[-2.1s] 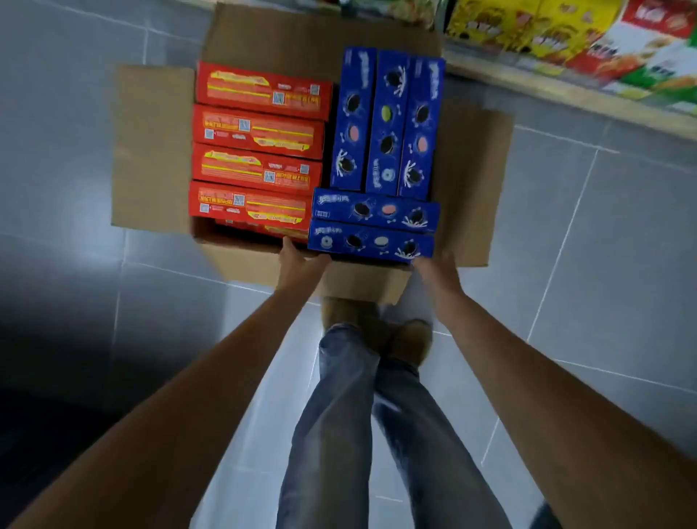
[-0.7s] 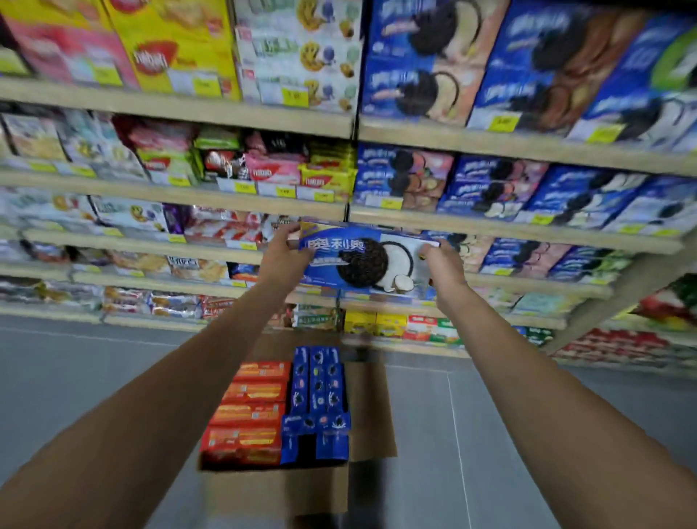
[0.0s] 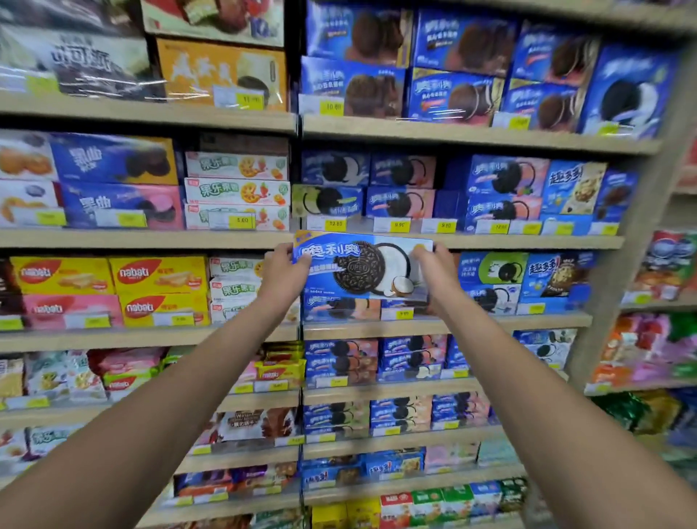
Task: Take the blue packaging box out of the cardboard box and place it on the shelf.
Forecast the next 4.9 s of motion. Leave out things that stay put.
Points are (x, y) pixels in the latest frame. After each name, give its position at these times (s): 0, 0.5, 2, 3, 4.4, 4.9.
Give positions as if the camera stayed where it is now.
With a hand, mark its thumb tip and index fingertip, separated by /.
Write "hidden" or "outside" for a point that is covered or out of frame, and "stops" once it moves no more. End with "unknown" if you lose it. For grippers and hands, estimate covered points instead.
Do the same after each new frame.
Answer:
blue and white coconut Oreo box: (364, 267) (378, 198) (336, 167) stops
left hand: (305, 252)/(305, 252) (334, 190)/(336, 192) (336, 192)/(331, 178) (318, 171)/(312, 167) outside outside
right hand: (414, 250)/(420, 243) (418, 193)/(425, 180) (368, 178)/(369, 176) (345, 168)/(342, 168) outside outside

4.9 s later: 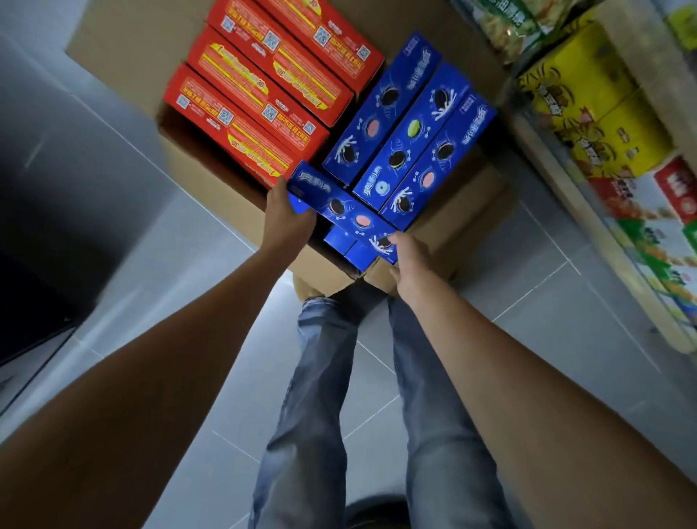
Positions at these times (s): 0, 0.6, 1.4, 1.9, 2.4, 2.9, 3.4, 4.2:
blue and pink strawberry Oreo box: (346, 213) (353, 174) hidden hidden hidden hidden hidden hidden
left hand: (314, 211)/(292, 179) (264, 165)/(239, 159) unknown
right hand: (388, 243)/(389, 245) (467, 132)/(455, 137) unknown

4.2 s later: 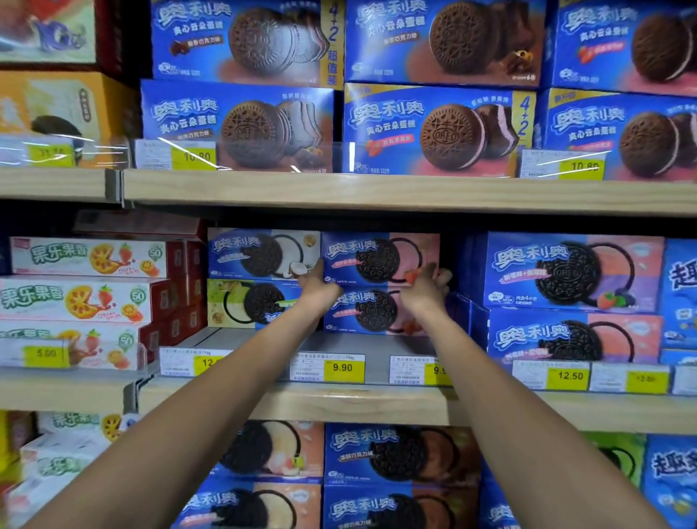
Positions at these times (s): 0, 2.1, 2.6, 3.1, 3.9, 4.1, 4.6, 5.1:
left hand: (343, 294)/(327, 262) outside outside outside outside outside outside outside
right hand: (411, 293)/(434, 262) outside outside outside outside outside outside outside

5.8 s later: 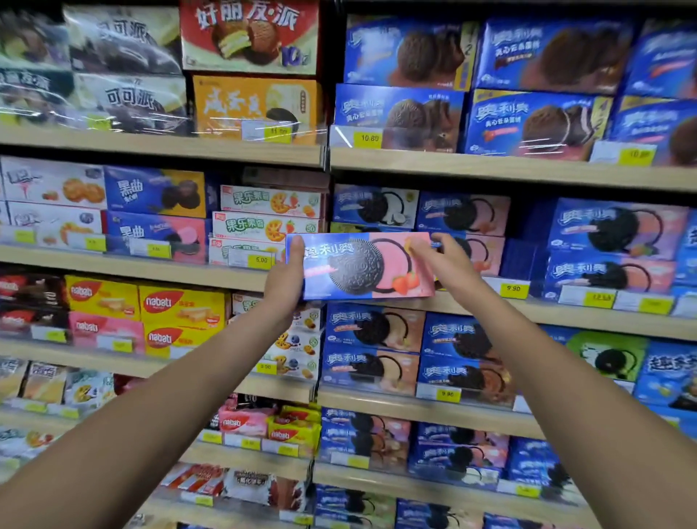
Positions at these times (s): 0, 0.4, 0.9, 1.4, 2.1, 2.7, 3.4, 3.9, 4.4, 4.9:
blue and pink strawberry Oreo box: (362, 265) (420, 227) (454, 250) (461, 258) (456, 254) (469, 253) stops
left hand: (296, 235)/(309, 261) (382, 207)/(372, 230) (411, 243)/(408, 243) (421, 251)/(415, 247) (428, 235)/(431, 227) (296, 316)/(303, 310) outside outside outside outside
right hand: (413, 238)/(424, 235) (465, 227)/(473, 228) (499, 241)/(497, 243) (506, 252)/(501, 255) (495, 242)/(486, 235) (334, 314)/(327, 318) outside outside outside outside

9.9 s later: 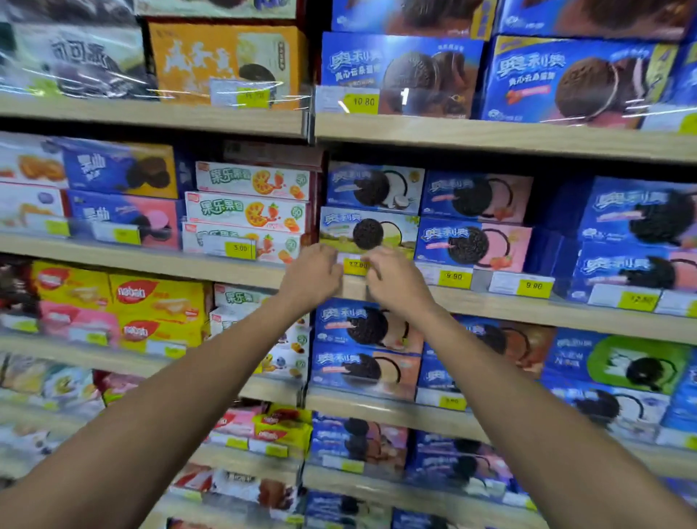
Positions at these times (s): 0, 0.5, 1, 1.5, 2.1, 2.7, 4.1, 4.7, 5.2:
blue and pink strawberry Oreo box: outside outside outside outside outside outside (335, 247) (465, 201) (476, 194)
left hand: (340, 263)/(334, 262) (228, 497)/(227, 490) outside outside outside outside (274, 226)/(284, 248) (431, 210)/(410, 200) (441, 205)/(427, 189)
right hand: (372, 268)/(361, 261) (272, 494)/(270, 509) outside outside outside outside (399, 249)/(408, 249) (530, 207)/(523, 220) (531, 206)/(532, 203)

